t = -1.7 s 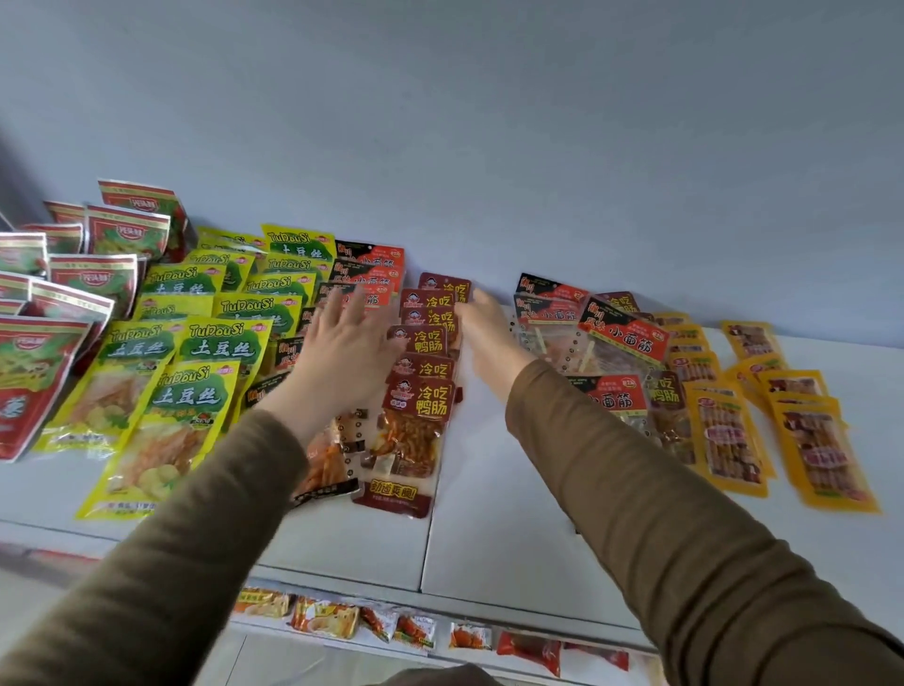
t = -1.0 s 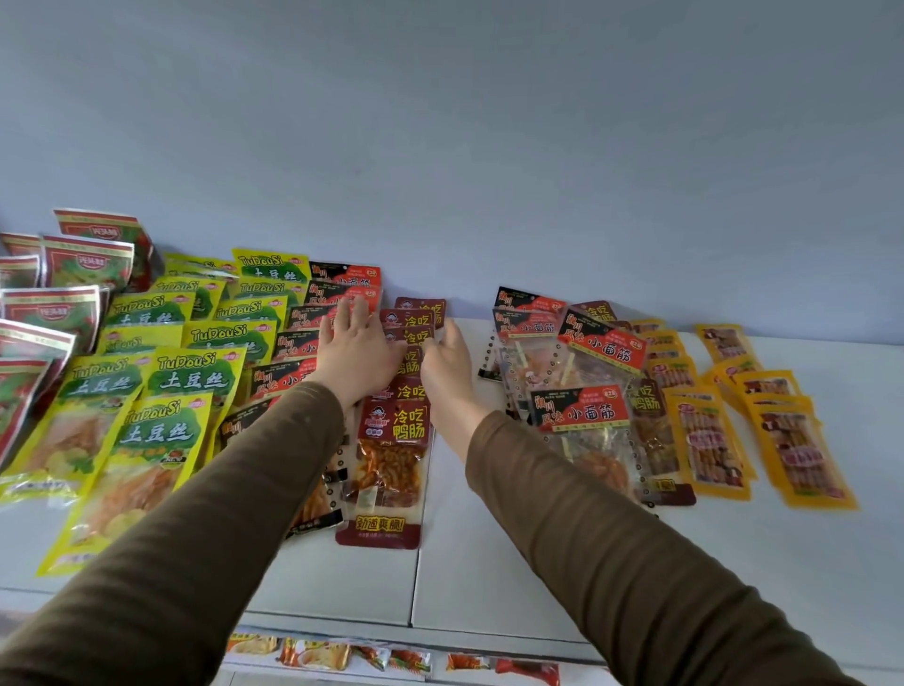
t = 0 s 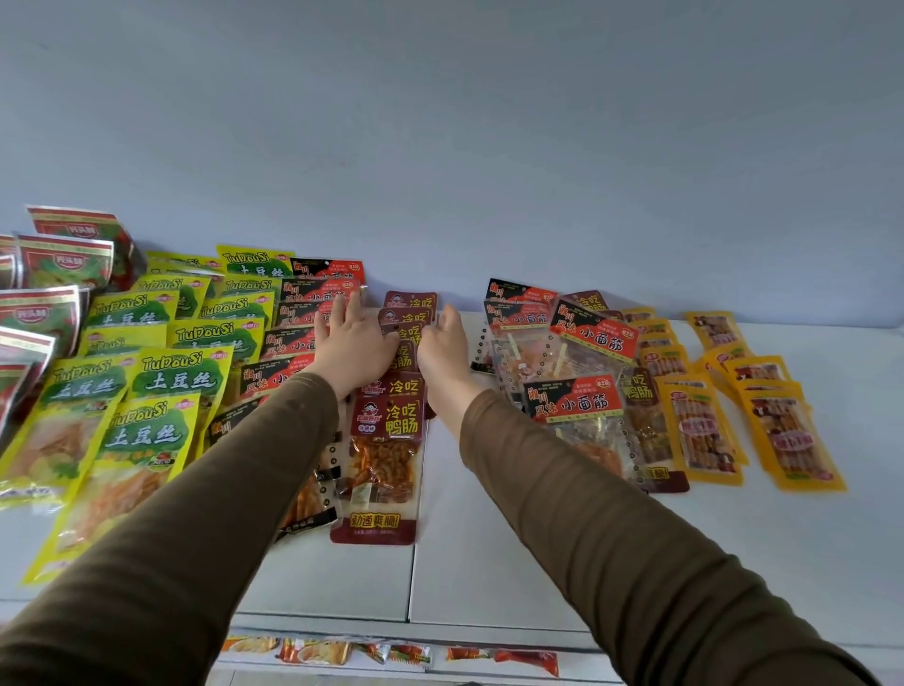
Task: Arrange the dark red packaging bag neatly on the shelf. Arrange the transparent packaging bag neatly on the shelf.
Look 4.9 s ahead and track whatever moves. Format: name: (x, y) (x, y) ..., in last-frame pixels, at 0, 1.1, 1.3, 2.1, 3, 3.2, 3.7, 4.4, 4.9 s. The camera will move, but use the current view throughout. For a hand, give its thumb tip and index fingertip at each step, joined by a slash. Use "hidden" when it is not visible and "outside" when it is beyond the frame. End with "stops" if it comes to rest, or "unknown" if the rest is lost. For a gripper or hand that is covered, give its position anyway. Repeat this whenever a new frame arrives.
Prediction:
bunch of dark red snack bags: (393, 403) (398, 400) (399, 400) (394, 396) (394, 393) (390, 393) (433, 425) stops
bunch of transparent snack bags with red and black tops: (565, 375) (565, 375) (565, 375) (565, 375) (565, 375) (565, 375) (565, 375) (520, 401) (505, 403)
left hand: (396, 329)/(381, 309) (404, 395)/(372, 345) (404, 395)/(366, 354) (433, 463)/(438, 424) (442, 464)/(434, 409) (443, 463)/(426, 406) (561, 422)/(553, 354) (520, 422)/(514, 361) (504, 359)/(470, 314)
right hand: (427, 331)/(426, 321) (453, 338)/(442, 338) (438, 336)/(419, 341) (454, 344)/(437, 341) (449, 344)/(442, 332) (444, 342)/(442, 327) (592, 355)/(597, 323) (540, 378)/(546, 352) (513, 345)/(540, 320)

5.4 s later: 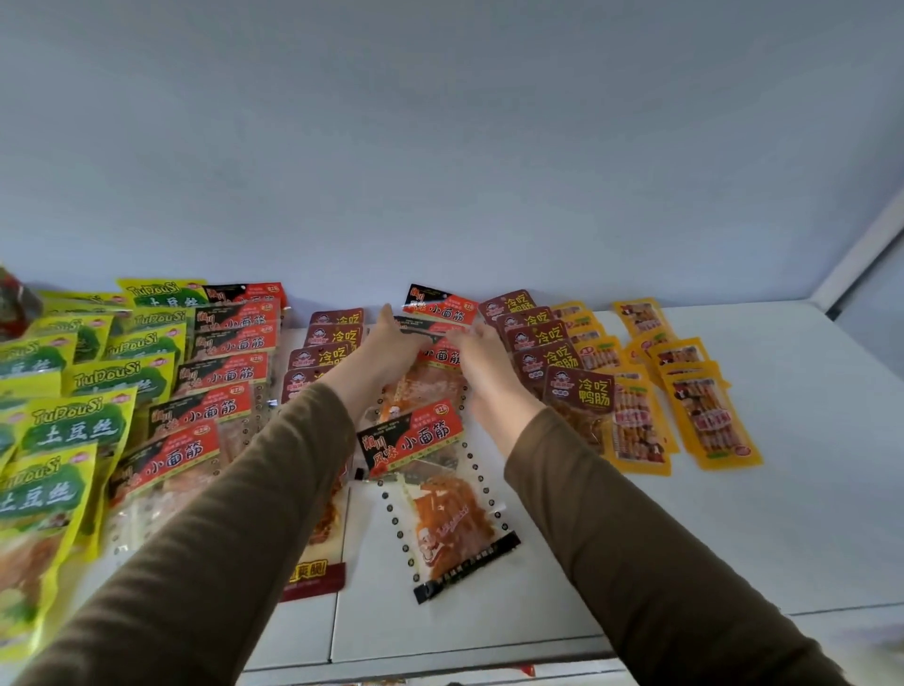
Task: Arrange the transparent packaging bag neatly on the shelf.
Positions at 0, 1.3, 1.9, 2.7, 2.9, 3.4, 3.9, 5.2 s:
bunch of transparent snack bags with red and black tops: (427, 407) (424, 410) (423, 413) (421, 413) (424, 414) (425, 413) (422, 405) (444, 416)
left hand: (429, 339)/(392, 309) (398, 296)/(398, 309) (377, 305)/(387, 312) (407, 333)/(401, 316) (410, 330)/(398, 310) (515, 558)/(467, 438) (486, 506)/(479, 422) (371, 361)/(367, 366)
right hand: (447, 329)/(447, 321) (446, 303)/(439, 318) (455, 322)/(460, 330) (451, 320)/(466, 288) (444, 320)/(467, 302) (452, 330)/(456, 315) (448, 337)/(445, 329) (449, 403)/(490, 327)

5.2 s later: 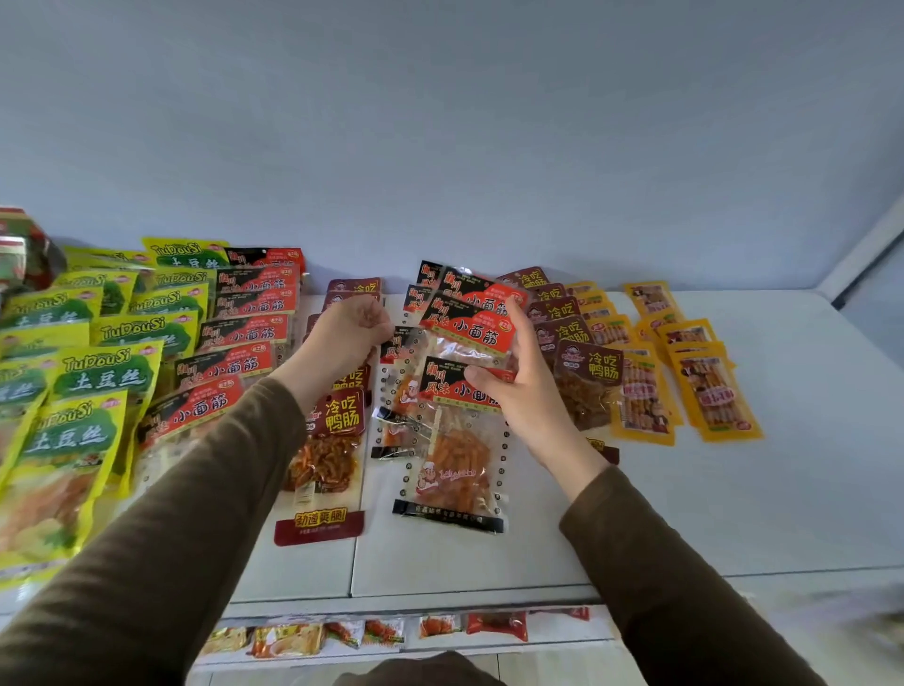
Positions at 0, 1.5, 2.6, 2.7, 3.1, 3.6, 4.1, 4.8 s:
bunch of transparent snack bags with red and black tops: (459, 382) (442, 398) (424, 388) (425, 386) (425, 402) (424, 405) stops
left hand: (389, 326)/(386, 331) (438, 424)/(413, 353) (479, 474)/(474, 405) (458, 462)/(451, 391) (428, 479)/(371, 395) (393, 361)/(372, 340) (343, 425)/(336, 374) (386, 517)/(368, 448)
right hand: (465, 367)/(508, 297) (452, 363)/(487, 324) (468, 296)/(466, 303) (477, 304)/(479, 302) (482, 353)/(484, 331) (472, 327)/(468, 318) (505, 368)/(505, 346) (472, 456)/(478, 413)

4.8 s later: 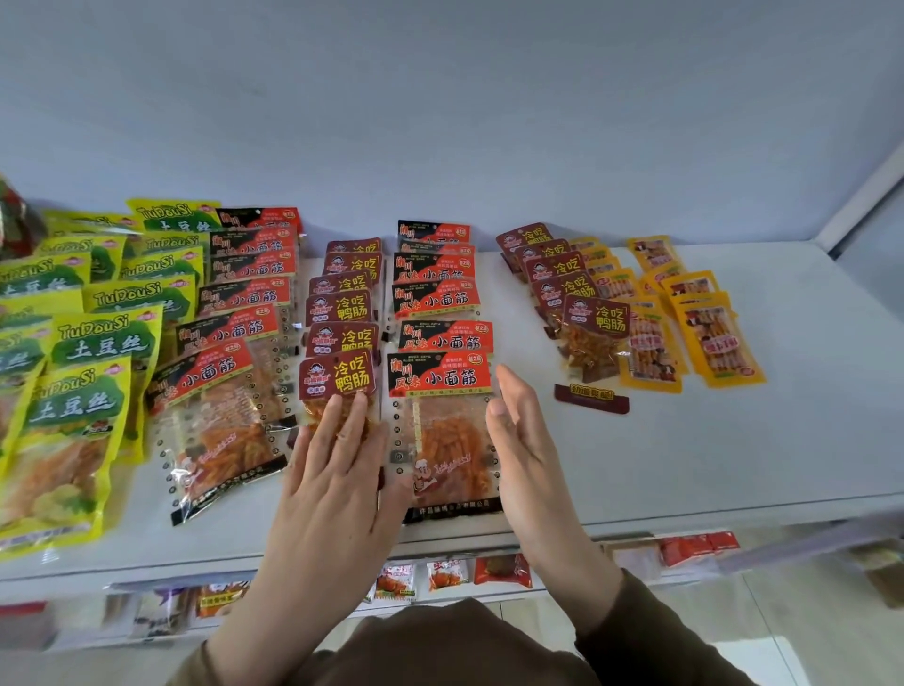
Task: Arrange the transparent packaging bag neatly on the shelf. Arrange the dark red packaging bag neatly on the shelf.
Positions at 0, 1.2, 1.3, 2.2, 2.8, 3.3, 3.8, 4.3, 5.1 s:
bunch of dark red snack bags: (579, 313) (579, 313) (579, 313) (553, 333) (541, 328) (531, 330) (529, 340) (527, 346) (534, 358)
bunch of yellow snack bags: (638, 311) (638, 311) (638, 311) (675, 314) (698, 298) stops
left hand: (410, 467)/(384, 404) (557, 409)/(511, 336) (610, 393)/(566, 328) (592, 321)/(578, 285) (605, 344)/(578, 303) (597, 347)/(570, 303) (599, 370)/(576, 316) (598, 378)/(549, 300) (562, 303)/(492, 266)
right hand: (491, 406)/(494, 365) (621, 346)/(613, 314) (649, 339)/(636, 307) (622, 285)/(605, 257) (537, 228)/(537, 241) (516, 236)/(516, 251) (528, 250)/(523, 239) (531, 241)/(522, 238) (565, 259)/(555, 256)

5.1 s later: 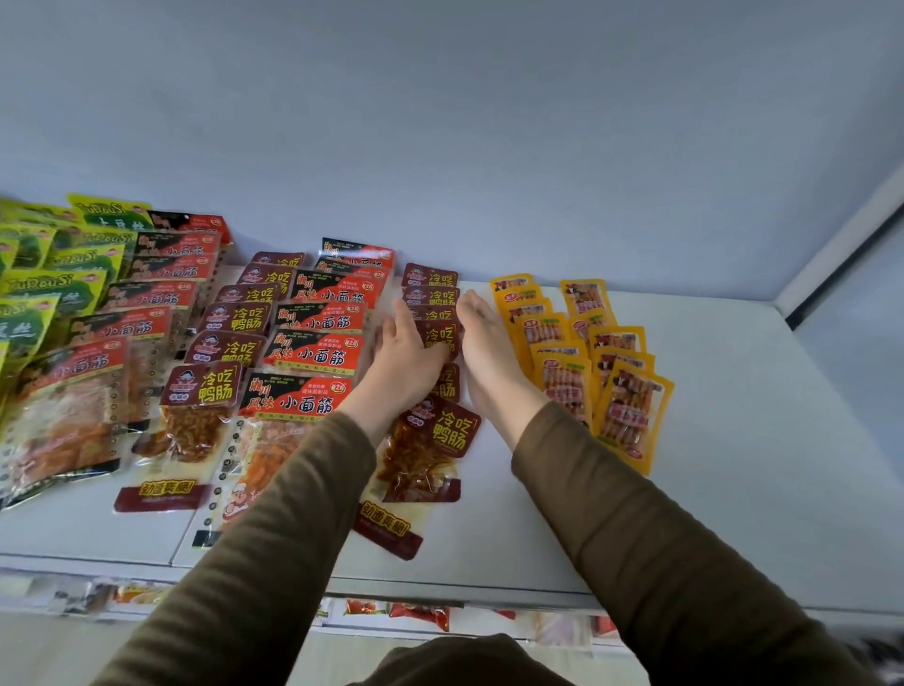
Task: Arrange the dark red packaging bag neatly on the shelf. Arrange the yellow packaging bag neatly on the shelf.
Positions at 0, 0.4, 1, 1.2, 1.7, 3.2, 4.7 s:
bunch of dark red snack bags: (431, 392) (434, 390) (432, 386) (433, 386) (433, 388) (476, 391) (476, 391)
bunch of yellow snack bags: (548, 348) (548, 348) (548, 348) (548, 348) (548, 348) (538, 360) (497, 366)
bunch of yellow snack bags: (619, 366) (619, 366) (619, 366) (619, 366) (619, 366) (625, 374) (637, 364)
left hand: (445, 339)/(393, 293) (426, 354)/(421, 287) (446, 466)/(406, 421) (451, 461)/(411, 430) (461, 456)/(448, 398) (581, 350)/(565, 314) (555, 423)/(522, 357)
right hand: (458, 295)/(464, 290) (485, 316)/(489, 304) (471, 390)/(470, 361) (469, 397)/(464, 368) (477, 349)/(466, 331) (596, 283)/(575, 289) (502, 283)/(506, 253)

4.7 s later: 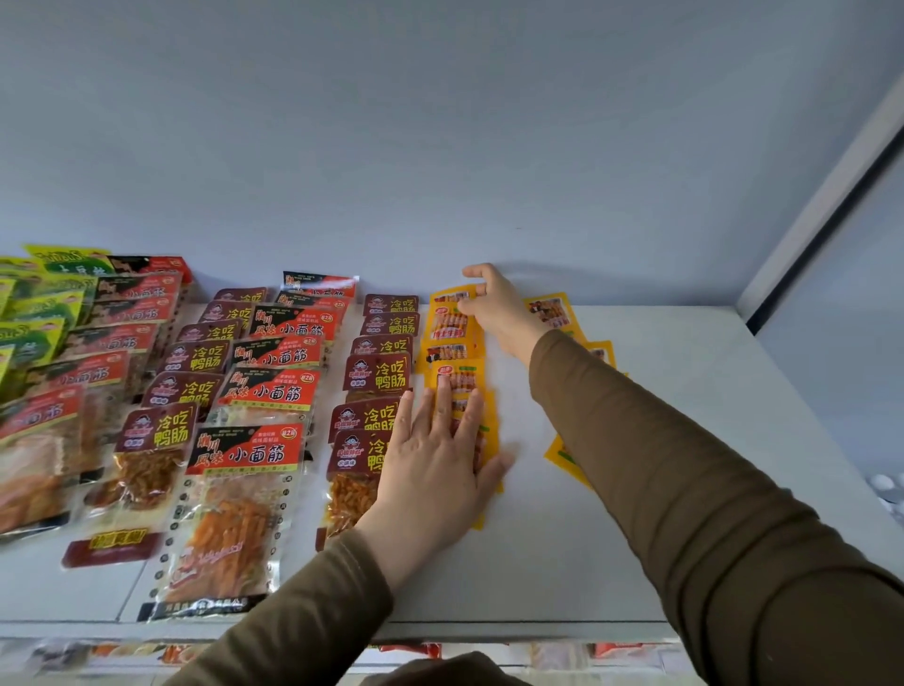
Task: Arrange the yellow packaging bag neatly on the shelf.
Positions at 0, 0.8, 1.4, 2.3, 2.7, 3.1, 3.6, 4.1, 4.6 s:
bunch of yellow snack bags: (456, 389) (461, 406) (462, 407) (460, 414) (461, 420) stops
bunch of yellow snack bags: (582, 365) (582, 365) (582, 365) (582, 365) (582, 365) (582, 365) (582, 365) (601, 395) (602, 404)
left hand: (509, 445)/(478, 379) (451, 364)/(425, 331) (459, 354)/(442, 312) (488, 493)/(462, 420) (469, 469)/(443, 394) (474, 466)/(467, 396) (556, 440)/(568, 371) (645, 434)/(604, 371) (650, 438)/(601, 383)
right hand: (461, 305)/(465, 275) (493, 331)/(498, 307) (482, 325)/(487, 301) (489, 402)/(489, 367) (483, 395)/(490, 361) (472, 355)/(486, 332) (627, 330)/(618, 314) (547, 319)/(575, 303) (535, 330)/(561, 328)

